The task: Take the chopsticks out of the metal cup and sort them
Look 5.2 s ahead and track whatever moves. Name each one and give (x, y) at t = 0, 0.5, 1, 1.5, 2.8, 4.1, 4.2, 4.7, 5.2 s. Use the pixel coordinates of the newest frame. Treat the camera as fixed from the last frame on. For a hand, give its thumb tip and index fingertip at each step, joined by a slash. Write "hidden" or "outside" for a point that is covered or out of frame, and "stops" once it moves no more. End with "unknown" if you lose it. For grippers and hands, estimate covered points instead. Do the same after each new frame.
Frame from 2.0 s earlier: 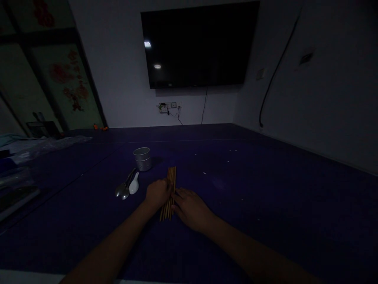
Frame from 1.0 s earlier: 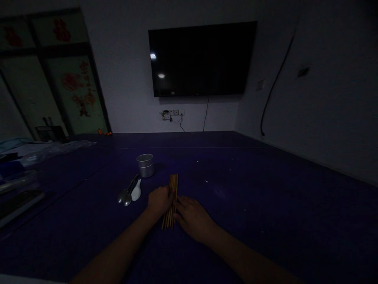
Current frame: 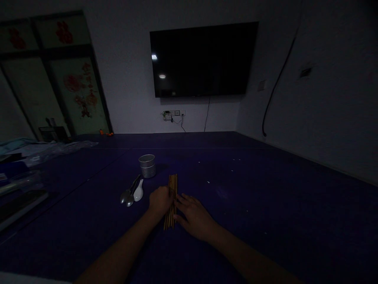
white ceramic soup spoon: (139, 192) (139, 192) hidden hidden (177, 188) (175, 198) (175, 199) (175, 197) (179, 196)
left hand: (172, 191)/(169, 196) (172, 190)/(168, 196) (145, 183)/(145, 184) (140, 185)/(141, 186) (177, 192)/(180, 189) (180, 190)/(178, 189) (180, 189)/(178, 189) (179, 185)/(178, 183) (180, 182)/(180, 191)
right hand: (174, 218)/(171, 201) (173, 216)/(172, 200) (174, 218)/(172, 202) (175, 218)/(172, 203) (177, 215)/(174, 207) (176, 214)/(175, 195) (177, 214)/(175, 196) (177, 213)/(175, 194) (179, 211)/(176, 190)

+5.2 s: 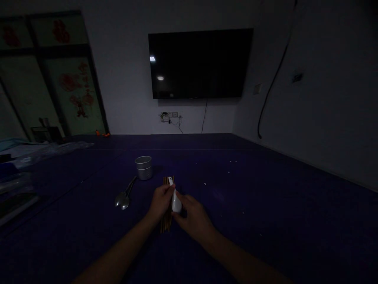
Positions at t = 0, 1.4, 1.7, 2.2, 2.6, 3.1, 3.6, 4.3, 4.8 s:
white ceramic soup spoon: (175, 198) (179, 207) (180, 206) (179, 205) (178, 205) (177, 204) (174, 203) stops
left hand: (176, 184)/(176, 193) (179, 195)/(176, 206) (179, 195)/(177, 205) (176, 198)/(176, 203) (172, 194)/(167, 194) (172, 195)/(167, 197) (168, 194)/(164, 195) (168, 194)/(164, 195) (162, 187)/(158, 192)
right hand: (175, 214)/(172, 192) (175, 217)/(174, 204) (176, 216)/(176, 202) (176, 215)/(175, 201) (175, 215)/(176, 200) (174, 215)/(175, 198) (171, 213)/(173, 197) stops

